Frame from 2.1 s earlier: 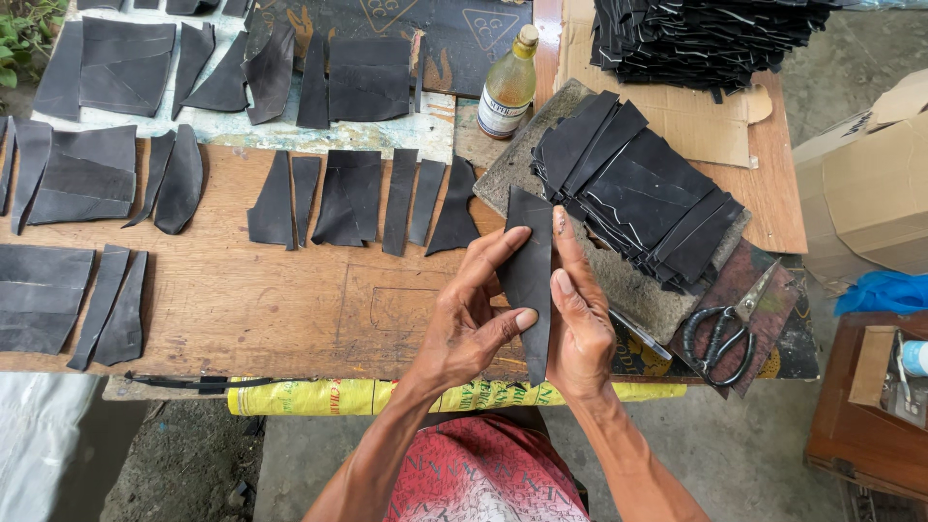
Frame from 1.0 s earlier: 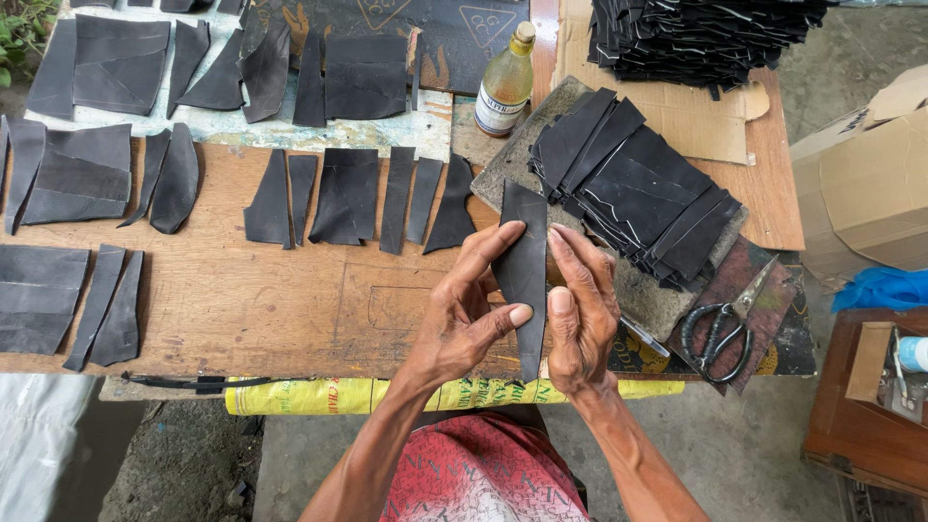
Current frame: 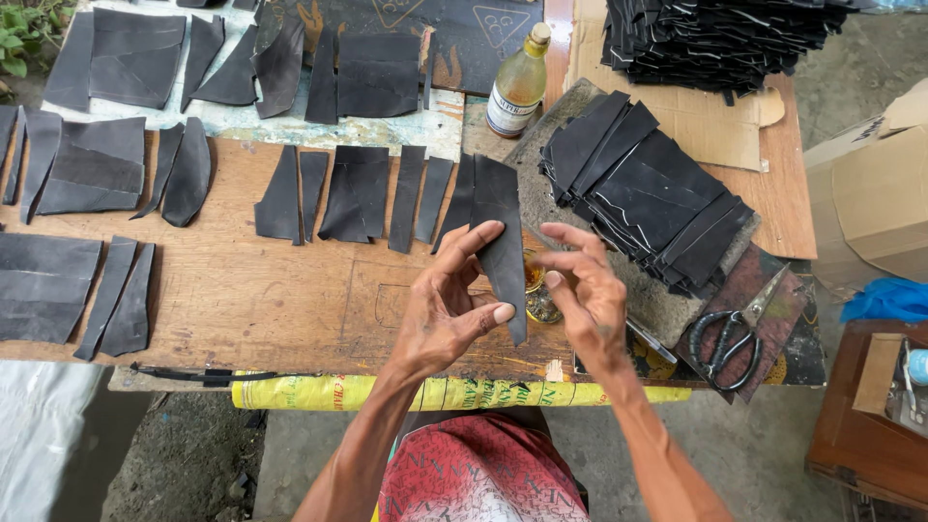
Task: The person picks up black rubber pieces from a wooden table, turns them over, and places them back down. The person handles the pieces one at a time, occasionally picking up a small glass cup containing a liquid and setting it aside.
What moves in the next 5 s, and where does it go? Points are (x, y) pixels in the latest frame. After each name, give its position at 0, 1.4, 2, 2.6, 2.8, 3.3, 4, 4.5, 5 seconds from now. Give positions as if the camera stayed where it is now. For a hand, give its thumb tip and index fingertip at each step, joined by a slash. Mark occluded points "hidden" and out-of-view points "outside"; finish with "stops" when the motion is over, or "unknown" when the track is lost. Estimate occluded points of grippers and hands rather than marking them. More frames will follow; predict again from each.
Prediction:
black rubber piece with angled side: (499, 239) (491, 221) (475, 221) (499, 225) (500, 222) (483, 219) (526, 276) (503, 243) (450, 294)
left hand: (519, 319)/(499, 227) (519, 306)/(492, 204) (505, 298)/(476, 204) (527, 313)/(500, 208) (528, 313)/(502, 206) (510, 292)/(480, 199) (499, 359)/(524, 262) (497, 274)/(490, 235) (396, 290)/(375, 237)
right hand: (549, 275)/(535, 263) (535, 333)/(530, 275) (534, 297)/(529, 285) (553, 295)/(545, 234) (551, 297)/(538, 241) (543, 340)/(522, 294) (546, 280)/(559, 218) (515, 301)/(557, 234) (503, 319)/(518, 217)

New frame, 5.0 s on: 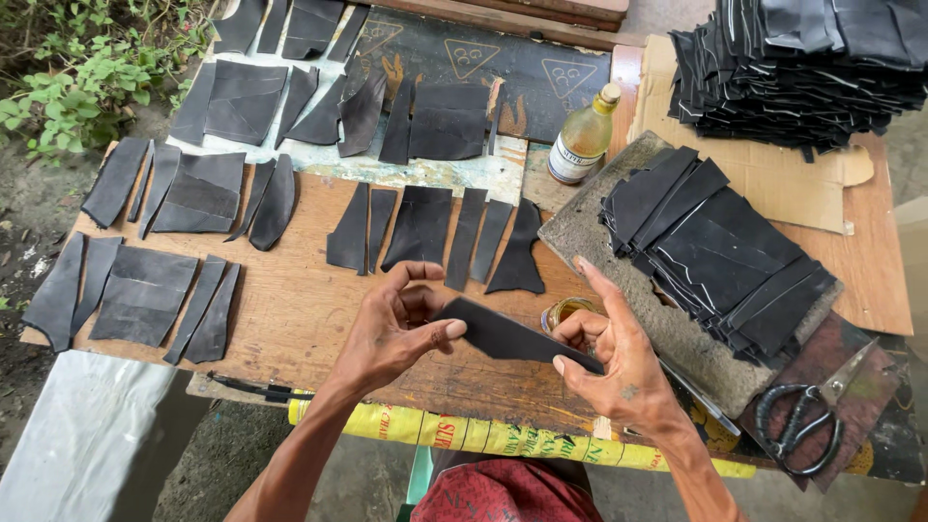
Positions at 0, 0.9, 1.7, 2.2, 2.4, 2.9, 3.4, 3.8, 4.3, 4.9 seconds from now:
black rubber piece with angled side: (510, 336) (531, 128) (517, 120) (523, 116) stops
black rubber piece with pointed end: (645, 193) (645, 193) (645, 193) (645, 193) (645, 193) (645, 193) (645, 193) (645, 193) (676, 168) (549, 241)
left hand: (459, 328)/(442, 275) (535, 154)/(505, 152) (516, 150)/(502, 155) (525, 165)/(507, 162) (547, 154)/(543, 145) (667, 196)/(665, 144) (658, 202)/(665, 148) (655, 199)/(666, 153) (659, 199)/(675, 166) (526, 266)/(556, 226)
right hand: (561, 366)/(583, 264) (621, 332)/(682, 276) (619, 333)/(665, 282) (646, 330)/(695, 279) (708, 281)/(747, 242) (691, 206)/(768, 144) (683, 209)/(766, 142) (683, 209)/(769, 143) (684, 209)/(769, 144) (710, 234)/(712, 194)

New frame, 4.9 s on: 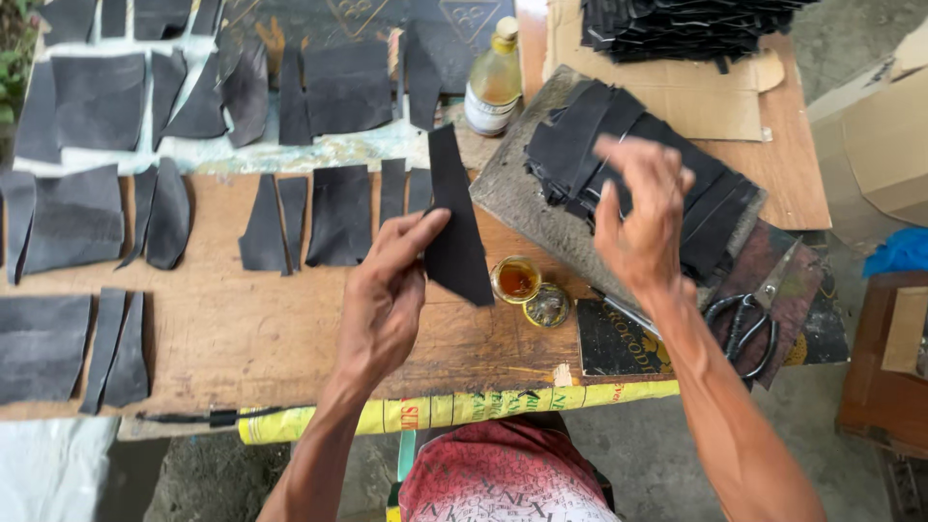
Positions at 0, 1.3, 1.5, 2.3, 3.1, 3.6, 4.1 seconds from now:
black rubber piece with pointed end: (455, 225) (459, 316) (460, 314) (506, 327) (507, 327) (502, 324) (504, 336)
left hand: (420, 267)/(442, 219) (454, 358)/(435, 298) (446, 365)/(440, 295) (503, 393)/(485, 305) (501, 397)/(486, 305) (493, 394)/(485, 301) (490, 402)/(490, 309)
right hand: (605, 193)/(597, 153) (545, 323)/(510, 314) (547, 319)/(511, 310) (533, 306)/(531, 255) (532, 339)/(528, 259) (530, 327)/(523, 290) (547, 280)/(525, 263)

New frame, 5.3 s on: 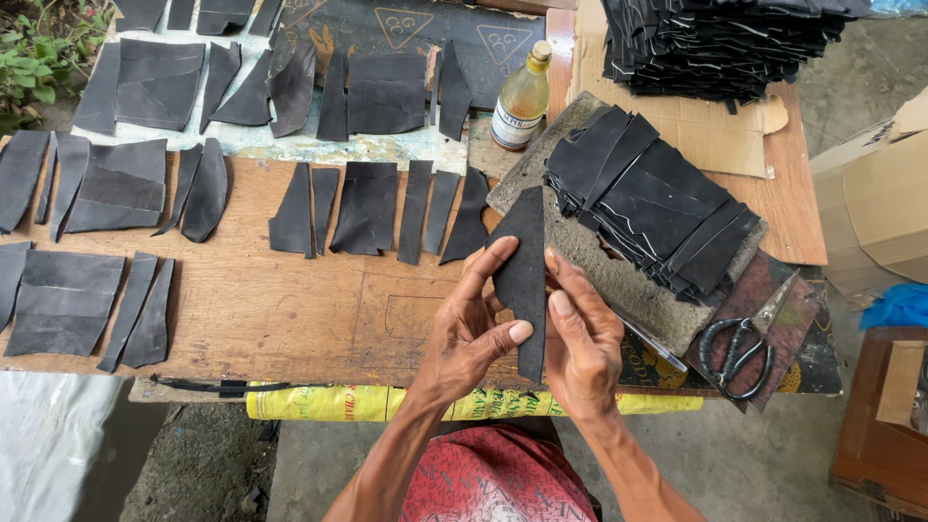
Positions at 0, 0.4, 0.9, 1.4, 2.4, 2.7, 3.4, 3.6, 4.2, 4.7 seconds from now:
black rubber piece with pointed end: (522, 273) (522, 269) (498, 245) (488, 238) (507, 252) (529, 288) (534, 300) (509, 270) (466, 263) (450, 268)
left hand: (533, 332)/(512, 244) (534, 329)/(511, 236) (515, 303)/(484, 212) (511, 297)/(470, 206) (519, 315)/(493, 220) (524, 361)/(525, 253) (533, 367)/(526, 256) (517, 337)/(496, 234) (503, 318)/(448, 239) (491, 319)/(434, 245)
right hand: (559, 298)/(553, 258) (560, 300)/(553, 251) (549, 337)/(533, 281) (535, 350)/(528, 306) (551, 333)/(532, 282) (574, 290)/(571, 227) (577, 305)/(568, 240) (544, 362)/(532, 300) (530, 388)/(523, 337) (527, 389)/(517, 340)

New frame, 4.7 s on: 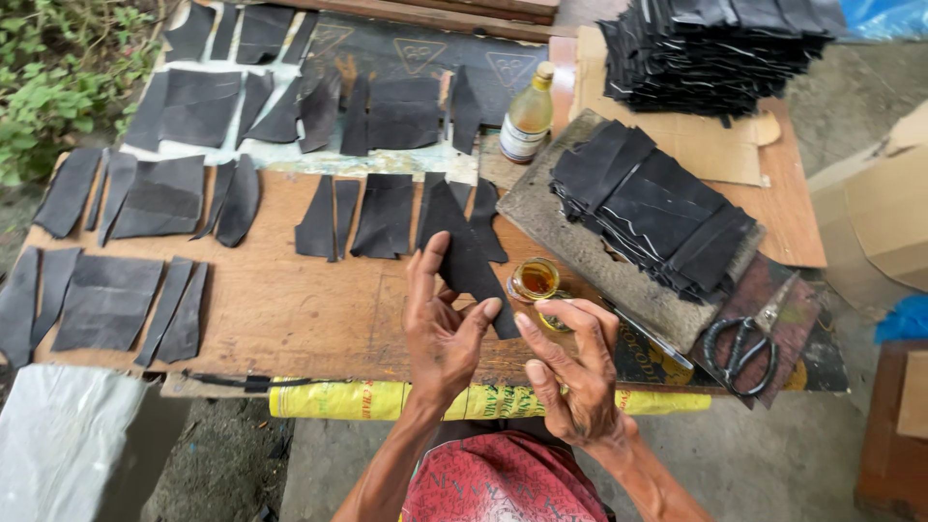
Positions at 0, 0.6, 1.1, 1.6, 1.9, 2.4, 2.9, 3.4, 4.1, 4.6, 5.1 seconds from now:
black rubber piece with pointed end: (461, 254) (491, 259) (470, 263) (437, 204) outside (334, 21) (355, 20) stops
narrow tapered black rubber strip: (622, 168) (622, 168) (622, 168) (622, 168) (622, 168) (622, 168) (622, 168) (622, 168) (644, 150) (555, 212) (491, 318)
left hand: (498, 301)/(447, 234) (477, 295)/(474, 242) (466, 278)/(456, 301) (414, 213)/(415, 213) outside (322, 23)/(314, 15) outside (557, 124)/(559, 107) (649, 134)/(677, 97) (561, 210)/(556, 155) (498, 312)/(478, 262)
right hand: (533, 360)/(523, 318) (622, 326)/(626, 284) (503, 303)/(517, 237) (444, 240)/(480, 183) (474, 270)/(509, 214) (544, 311)/(530, 320) (546, 291)/(542, 277) (674, 176)/(716, 139) (656, 192)/(714, 135) (579, 276)/(556, 266) (573, 280)/(550, 267)

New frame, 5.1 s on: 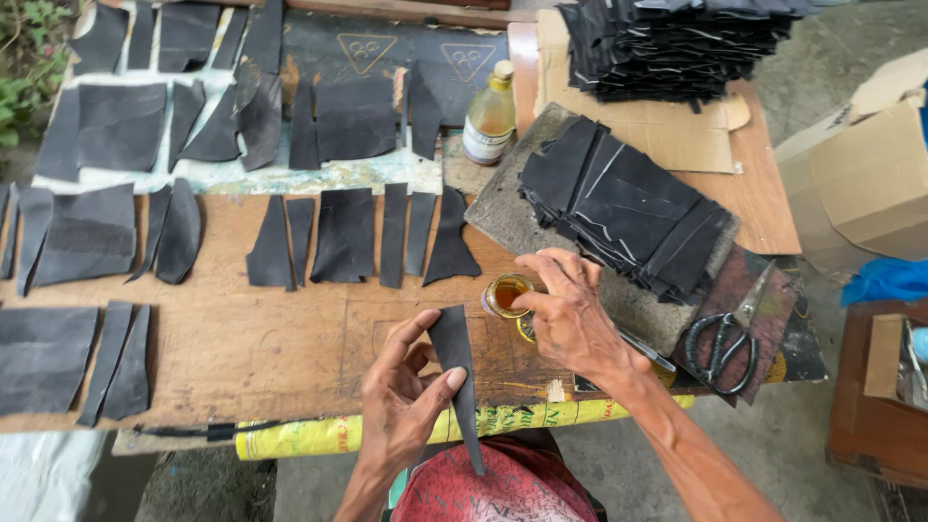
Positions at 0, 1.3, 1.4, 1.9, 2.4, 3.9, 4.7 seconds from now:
narrow tapered black rubber strip: (457, 370) (445, 338) (438, 336) (416, 326) (427, 336) (429, 314) (431, 302)
left hand: (461, 373)/(436, 314) (446, 392)/(419, 291) (437, 387)/(410, 288) (423, 372)/(382, 280) (425, 389)/(397, 287) (449, 368)/(414, 287) (450, 370)/(413, 271)
right hand: (544, 317)/(519, 305) (475, 324)/(458, 291) (471, 334)/(454, 299) (457, 361)/(434, 320) (453, 347)/(430, 297) (539, 325)/(497, 309) (489, 332)/(479, 301)

